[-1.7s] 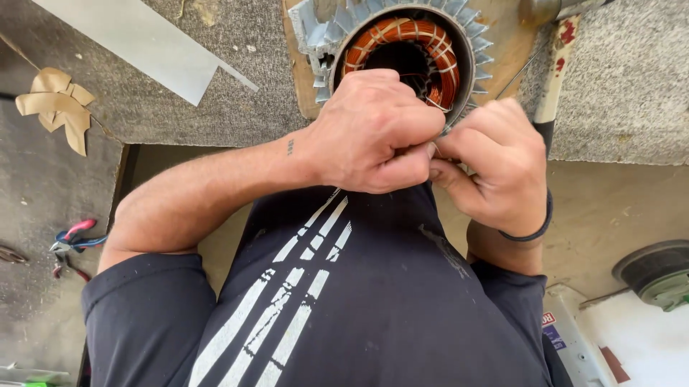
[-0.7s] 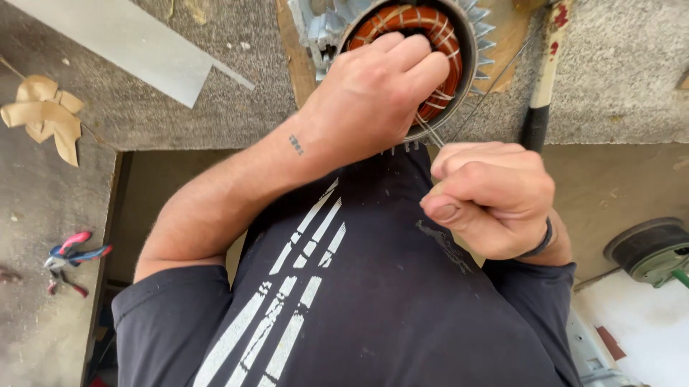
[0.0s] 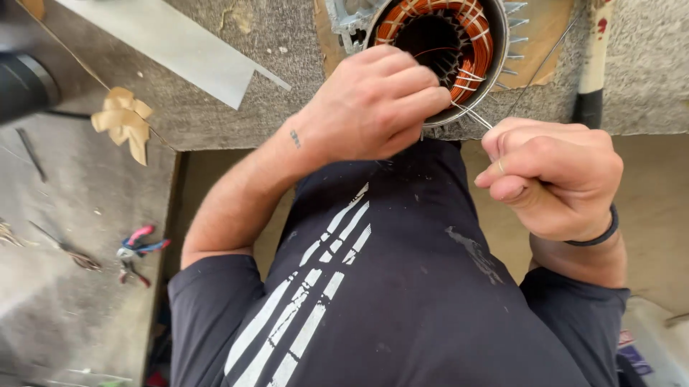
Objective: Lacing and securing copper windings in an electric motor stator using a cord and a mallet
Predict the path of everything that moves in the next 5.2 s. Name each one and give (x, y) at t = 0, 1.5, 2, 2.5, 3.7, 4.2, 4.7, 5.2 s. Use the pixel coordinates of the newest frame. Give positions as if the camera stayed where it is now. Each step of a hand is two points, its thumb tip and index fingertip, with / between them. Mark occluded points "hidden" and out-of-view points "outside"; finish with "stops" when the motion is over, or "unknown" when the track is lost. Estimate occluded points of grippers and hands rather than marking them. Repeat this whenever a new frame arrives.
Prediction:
white lacing cord: (481, 121) (563, 124) (563, 124) (634, 32) (516, 50) (513, 43) (543, 39) (568, 36)
mallet with black grip: (594, 54) (594, 54) (594, 54) (594, 54) (594, 54) (594, 54) (594, 54) (589, 18)
flat dark brown wedge: hidden hidden hidden (639, 221) (456, 106) (445, 109) (474, 143) (453, 110)
left hand: (432, 105)/(439, 105) (440, 138)/(438, 100) (446, 100)/(404, 114) (441, 57)/(412, 63) (411, 80)/(394, 79) (415, 76)/(394, 82) (479, 103)/(452, 111) (561, 159)/(538, 157)

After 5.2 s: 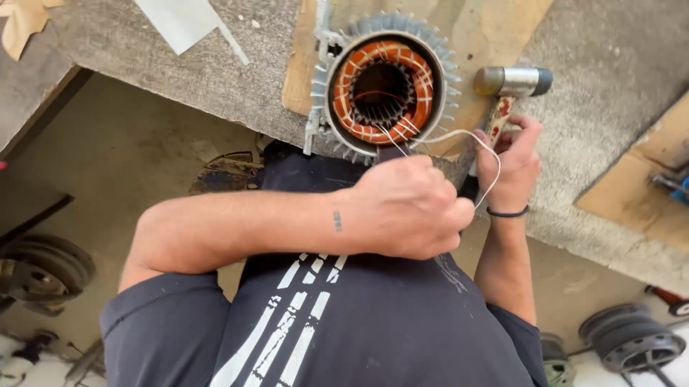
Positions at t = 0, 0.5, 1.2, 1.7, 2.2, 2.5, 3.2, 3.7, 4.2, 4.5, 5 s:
white lacing cord: (479, 140) (480, 157) (488, 161) (422, 181) (480, 161) (470, 168) (421, 185) (421, 184) (420, 187) (416, 188) (414, 185)
mallet with black grip: (492, 134) (598, 115) (509, 50) (485, 120) (513, 99) (511, 123) (484, 138) (488, 129) (492, 127) (484, 141) (492, 146)
flat dark brown wedge: (392, 157) (399, 170) (404, 173) (403, 176) (402, 176) (400, 181) (404, 181) (403, 182) stops
left hand: (451, 223)/(438, 216) (437, 214)/(423, 226) (443, 214)/(427, 230) (444, 218)/(428, 226) (443, 217)/(427, 225) (442, 218)/(426, 229) (443, 221)/(429, 232) (445, 225)/(427, 234) (443, 222)/(426, 236) (442, 225)/(423, 236) (437, 223)/(423, 236)
right hand: (476, 132)/(513, 121) (557, 127)/(582, 95) (489, 74)/(489, 41) (465, 110)/(435, 102) (465, 110)/(449, 93) (453, 123)/(458, 112) (448, 127)/(435, 124) (449, 130)/(434, 124) (440, 127)/(429, 120) (443, 134)/(427, 125) (449, 132)/(433, 129)

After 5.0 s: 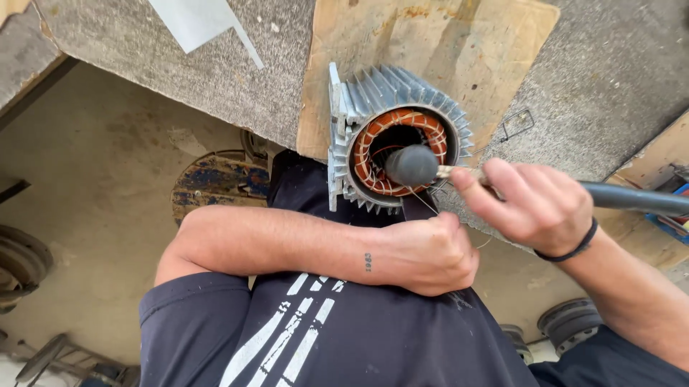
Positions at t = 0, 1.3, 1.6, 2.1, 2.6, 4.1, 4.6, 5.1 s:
white lacing cord: (426, 204) hidden (498, 231) (505, 263) (482, 252) (442, 287) (424, 264) (421, 252)
mallet with black grip: (522, 185) (547, 154) stops
flat dark brown wedge: (419, 206) hidden hidden hidden (328, 138) (287, 35) stops
left hand: (458, 251)/(443, 262) (467, 250)/(445, 231) (472, 229)/(449, 223) (418, 182)/(429, 166) (322, 136)/(329, 110) (403, 209)/(418, 167) (380, 196)/(388, 162) (394, 213)/(397, 174)
right hand: (483, 169)/(469, 166) (477, 286)/(476, 264) (497, 276)/(486, 272) (520, 291)/(505, 274) (518, 294)/(490, 263) (486, 329)/(469, 295) (448, 340)/(443, 304) (414, 323)/(415, 303)

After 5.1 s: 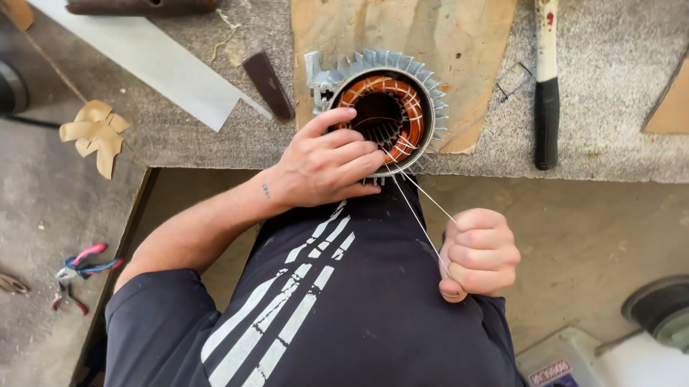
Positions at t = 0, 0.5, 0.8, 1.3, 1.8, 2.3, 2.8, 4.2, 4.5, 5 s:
white lacing cord: (436, 220) (431, 239) (445, 236) (427, 215) (385, 175) (401, 202) (439, 239) (419, 149) (426, 162) (421, 155)
left hand: (387, 193)/(382, 159) (373, 172)/(372, 153) (371, 164)/(373, 154) (367, 172)/(370, 162) (367, 172)/(372, 156) (377, 186)/(376, 161) (388, 188)/(379, 161) (403, 154)/(357, 153) (407, 163)/(368, 162) (395, 169)/(364, 171)
right hand: (444, 287)/(451, 271) (389, 158)/(401, 163) (393, 151)/(411, 157) (378, 160)/(400, 166) (379, 186)/(393, 162) (429, 281)/(401, 226) (483, 299)/(434, 267) (363, 184)/(389, 168) (384, 181)/(391, 178) (389, 186)/(399, 181)

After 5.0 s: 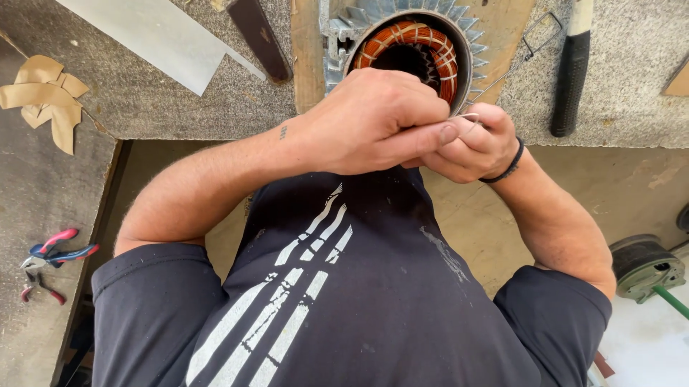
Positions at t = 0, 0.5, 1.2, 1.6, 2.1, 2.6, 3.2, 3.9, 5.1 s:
white lacing cord: (469, 116) (475, 121) (481, 131) (484, 152) (503, 188) (550, 225) (480, 171) (427, 194) (415, 177)
left hand: (454, 133)/(408, 136) (459, 133)/(415, 141) (467, 138)/(421, 150) (475, 184)/(432, 190) (489, 184)/(446, 182) (496, 188)/(457, 174) (460, 174)/(417, 167) (455, 138)/(406, 127) (436, 117)/(395, 121)
right hand: (420, 154)/(429, 147) (430, 148)/(420, 152) (432, 153)/(429, 151) (444, 136)/(431, 127) (494, 220)/(495, 181) (606, 255)/(535, 255) (534, 296)/(476, 240) (439, 69)/outside unknown

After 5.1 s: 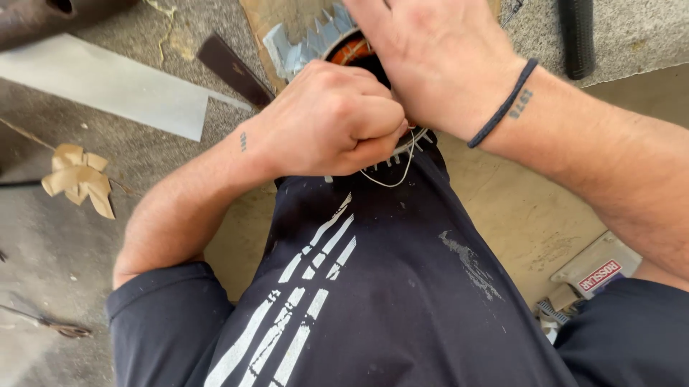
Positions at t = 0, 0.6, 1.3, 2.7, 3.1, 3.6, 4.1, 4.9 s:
white lacing cord: (392, 183) (376, 172) (508, 143) (453, 175) (427, 223) (446, 226) (455, 182) (418, 165)
left hand: (399, 118)/(357, 132) (390, 107)/(336, 118) (523, 196)/(473, 177) (391, 152)/(382, 116) (387, 155)/(381, 122) (389, 156)/(378, 130) (378, 144)/(375, 122) (394, 151)/(383, 120)

